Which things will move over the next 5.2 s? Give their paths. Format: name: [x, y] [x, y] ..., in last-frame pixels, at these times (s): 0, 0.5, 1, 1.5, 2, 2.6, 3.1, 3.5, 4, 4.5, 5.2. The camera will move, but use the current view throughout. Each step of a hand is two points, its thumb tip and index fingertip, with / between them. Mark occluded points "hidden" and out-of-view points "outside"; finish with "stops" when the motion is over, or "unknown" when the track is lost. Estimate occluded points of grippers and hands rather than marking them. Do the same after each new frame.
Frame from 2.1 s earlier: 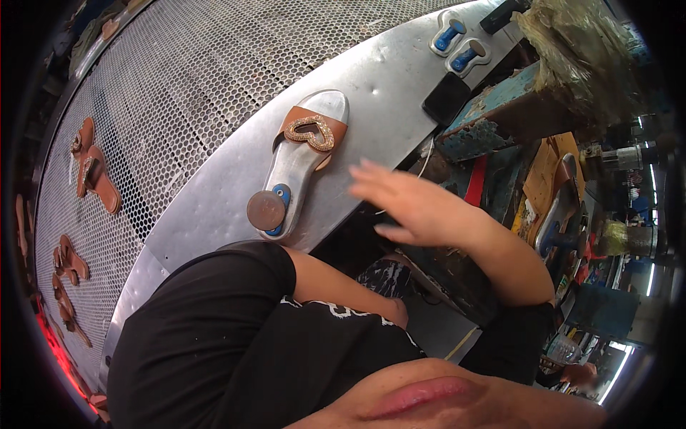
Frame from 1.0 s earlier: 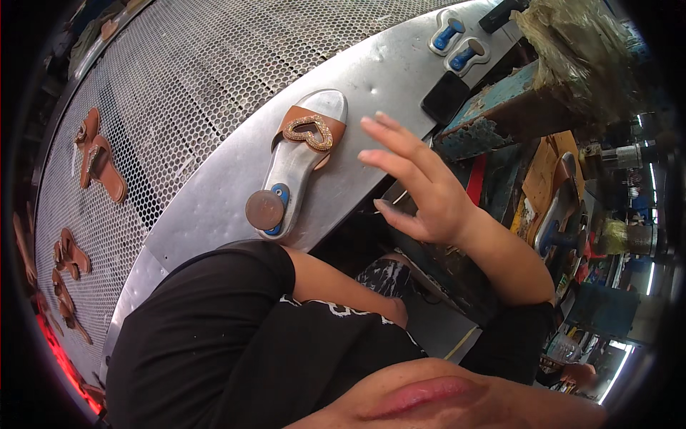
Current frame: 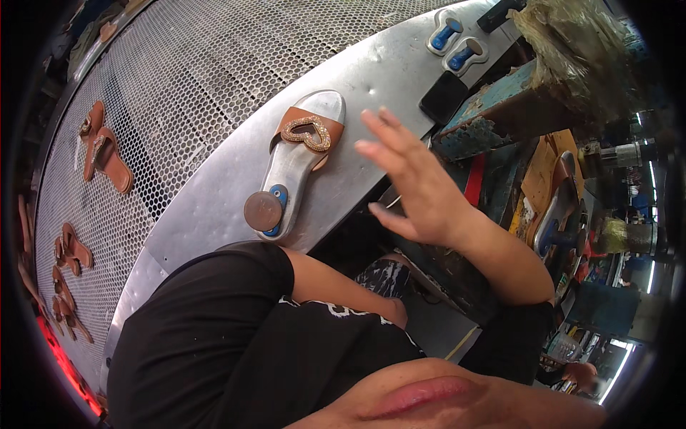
right hand: [381, 207]/[363, 152] [382, 213]/[359, 166] [395, 228]/[365, 190] [393, 222]/[369, 184] [392, 217]/[365, 179] [390, 226]/[363, 190] [389, 221]/[362, 186] [393, 230]/[363, 196] [381, 226]/[353, 190] [384, 226]/[355, 189] [381, 213]/[358, 175]

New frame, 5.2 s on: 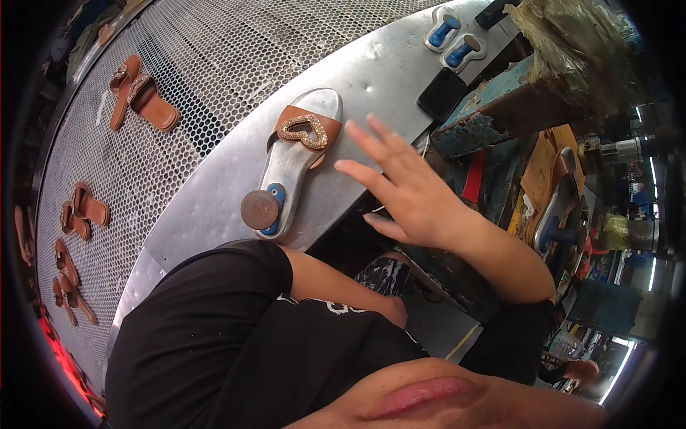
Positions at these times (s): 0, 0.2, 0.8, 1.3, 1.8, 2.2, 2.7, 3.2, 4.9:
right hand: [376, 211]/[351, 172] [405, 231]/[370, 204] [378, 208]/[351, 168] [380, 205]/[358, 163] [389, 232]/[359, 190] [384, 219]/[353, 181] [379, 197]/[369, 141] [368, 206]/[347, 148] [395, 226]/[360, 189]

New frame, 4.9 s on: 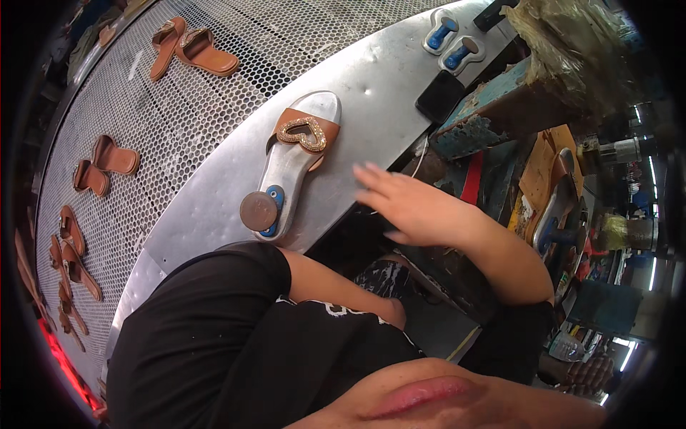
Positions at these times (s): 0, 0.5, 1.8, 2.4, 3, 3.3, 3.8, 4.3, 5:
metal shoe last with blue peg: [285, 166] [285, 166] [285, 166] [285, 166] [317, 167] [294, 217] [509, 312] [551, 240] [568, 197]
metal shoe last with blue peg: [558, 201] [558, 201] [558, 201] [558, 201] [558, 201] [558, 201] [558, 201] [534, 172] [329, 133]
brown sandal with heart buckle: [301, 137] [301, 137] [301, 137] [301, 137] [319, 140] [294, 191] outside stops
brown sandal with heart buckle: [563, 176] [563, 176] [563, 176] [563, 176] [563, 176] [563, 176] [563, 176] [542, 161] [341, 106]
brown sandal with heart buckle: [208, 54] [208, 54] [208, 54] [226, 42] outside [244, 242] [534, 281] [561, 224] [572, 179]
left hand: [384, 326]/[387, 326] [384, 325]/[385, 324] [389, 318]/[390, 316] [250, 69]/[268, 46] [92, 95]/[95, 71] [235, 293]/[264, 275] [521, 315]/[518, 288] [516, 231]/[542, 191] [259, 65]/[264, 55]
right hand: [392, 229]/[357, 193] [376, 218]/[348, 174] [382, 217]/[348, 173] [364, 241]/[355, 191] [287, 220]/[328, 181] [275, 283]/[317, 251] [463, 371]/[499, 368] [534, 285]/[568, 278] [550, 219]/[582, 222]

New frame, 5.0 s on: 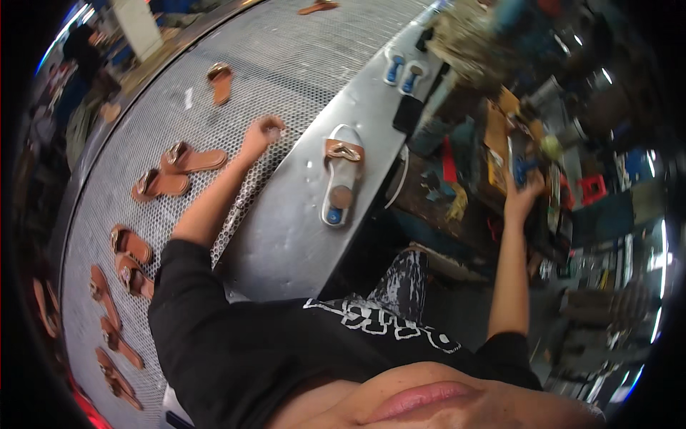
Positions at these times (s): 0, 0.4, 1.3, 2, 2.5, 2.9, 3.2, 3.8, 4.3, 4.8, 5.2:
metal shoe last with blue peg: [518, 156] [503, 152] [503, 152] [491, 149] [341, 188] [348, 195] stops
metal shoe last with blue peg: [342, 177] [325, 183] [418, 207] [515, 215] [502, 150] [533, 165] [520, 144] [491, 214] [413, 234] [517, 164] [522, 158]
brown sandal with heart buckle: [344, 157] [325, 162] [344, 62] stops
brown sandal with heart buckle: [517, 142] [502, 138] [502, 138] [495, 140] [344, 171] [353, 174] stops
brown sandal with heart buckle: [220, 83] [207, 86] [421, 129] [535, 203] [507, 140] [532, 153] [516, 129] [490, 183] [337, 53] stops
brown sandal with heart buckle: [160, 186] [160, 186] [160, 186] [160, 186] [160, 186] [160, 186] [170, 176] [278, 234] [419, 163] [528, 158] [527, 145]
brown sandal with heart buckle: [135, 279] [135, 279] [135, 279] [135, 279] [135, 279] [135, 279] [135, 279] [135, 279] [135, 279] [135, 279] [166, 244]
left hand: [279, 141]/[279, 133] [224, 95]/[209, 99] [409, 163]/[411, 168] [497, 190]/[500, 159] [344, 236]/[335, 200] [258, 190]/[257, 166] [197, 178]/[201, 160] [326, 268]/[320, 247] [401, 180]/[402, 183] [343, 215]/[358, 192] [191, 256]/[198, 236]
right hand: [503, 174]/[527, 165] [307, 234]/[328, 189] [424, 277]/[447, 258] [506, 242]/[525, 236] [487, 171]/[513, 166] [523, 175]/[540, 172] [511, 157]/[522, 160] [472, 235]/[493, 218] [411, 296]/[437, 280] [495, 180]/[519, 171] [495, 172]/[524, 173]

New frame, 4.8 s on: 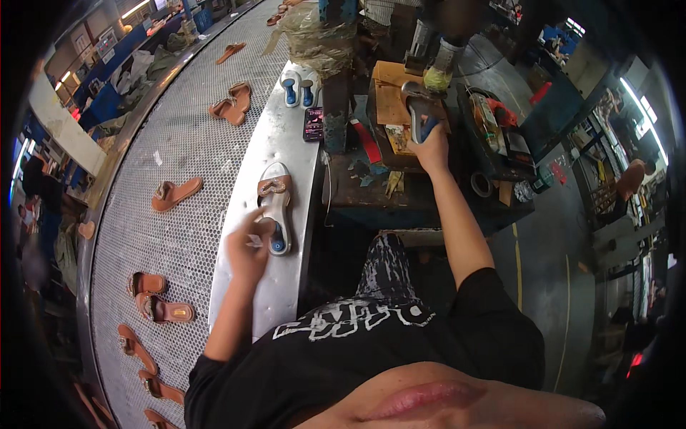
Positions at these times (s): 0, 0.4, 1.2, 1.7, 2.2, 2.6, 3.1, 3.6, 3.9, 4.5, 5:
metal shoe last with blue peg: [275, 207] [275, 207] [273, 213] [463, 192] [426, 120] [422, 103] [408, 104] [345, 212] [317, 232] [347, 210] [413, 106]
metal shoe last with blue peg: [419, 114] [417, 106] [414, 111] [414, 111] [368, 154] [267, 218] [273, 234] stops
brown sandal with heart buckle: [274, 190] [274, 190] [250, 168] [220, 105] stops
brown sandal with heart buckle: [420, 103] [411, 92] [412, 97] [412, 97] [370, 135] [259, 203] [254, 200] stops
brown sandal with heart buckle: [176, 194] [176, 194] [176, 194] [176, 194] [176, 194] [176, 194] [193, 164] [242, 294] [224, 175] [324, 163] [414, 93]
brown sandal with heart buckle: [164, 310] [164, 310] [247, 225] [457, 173] [425, 108] [425, 90] [418, 90] [366, 144] [305, 191] [198, 110] [198, 110]
left hand: [262, 235]/[263, 213] [189, 317]/[188, 299] [261, 240]/[266, 237] [425, 168]/[413, 145] [369, 196]/[358, 164] [266, 253]/[260, 224] [209, 160]/[207, 155] [295, 288]/[292, 258] [254, 191]/[242, 164] [314, 183]/[325, 181] [298, 233]/[301, 215]
right hand: [407, 139]/[427, 119] [400, 133]/[433, 117] [298, 262]/[305, 237] [442, 237]/[464, 221] [418, 145]/[433, 125] [415, 126]/[432, 106] [405, 126]/[421, 112] [358, 238]/[373, 208] [345, 272]/[355, 246] [360, 273]/[369, 247] [400, 140]/[419, 113]

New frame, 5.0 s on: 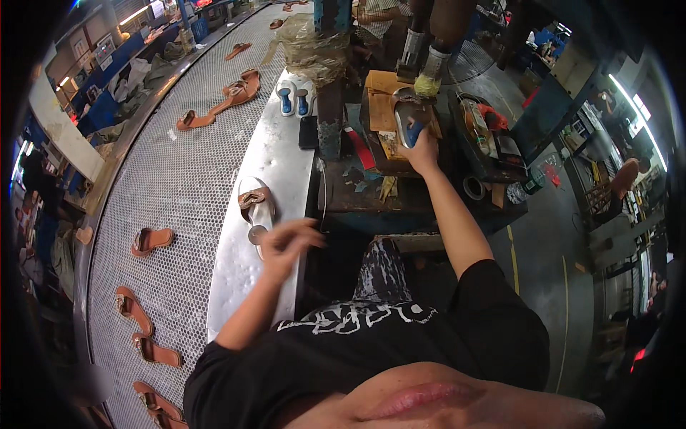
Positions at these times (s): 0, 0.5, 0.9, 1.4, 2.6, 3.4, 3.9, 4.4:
metal shoe last with blue peg: [408, 118] [405, 117] [400, 155] [400, 155] [321, 175] [263, 225] stops
metal shoe last with blue peg: [258, 217] [258, 217] [277, 234] [283, 229] [412, 113] [419, 115] [422, 162] [333, 204]
brown sandal with heart buckle: [255, 201] [255, 201] [277, 208] [279, 202] [233, 99] stops
brown sandal with heart buckle: [409, 106] [402, 105] [399, 135] [399, 135] [322, 160] [260, 205] stops
brown sandal with heart buckle: [152, 240] [149, 240] [151, 206] [240, 264] [413, 101] [411, 103] [416, 144] [239, 101]
brown sandal with heart buckle: [133, 309] [133, 309] [133, 309] [133, 309] [133, 309] [135, 279] [146, 308] [300, 145]
left hand: [300, 238]/[303, 222] [164, 245]/[171, 225] [171, 199]/[161, 186] [270, 268]/[285, 259] [332, 215]/[317, 186] [146, 269]/[129, 268] [200, 269]/[206, 262] [306, 173]/[310, 167]
right hand: [396, 150]/[414, 124] [396, 143]/[422, 122] [284, 279]/[276, 237] [296, 266]/[300, 243] [406, 140]/[427, 118] [419, 128]/[430, 119] [405, 177]/[423, 157] [350, 254]/[362, 228]

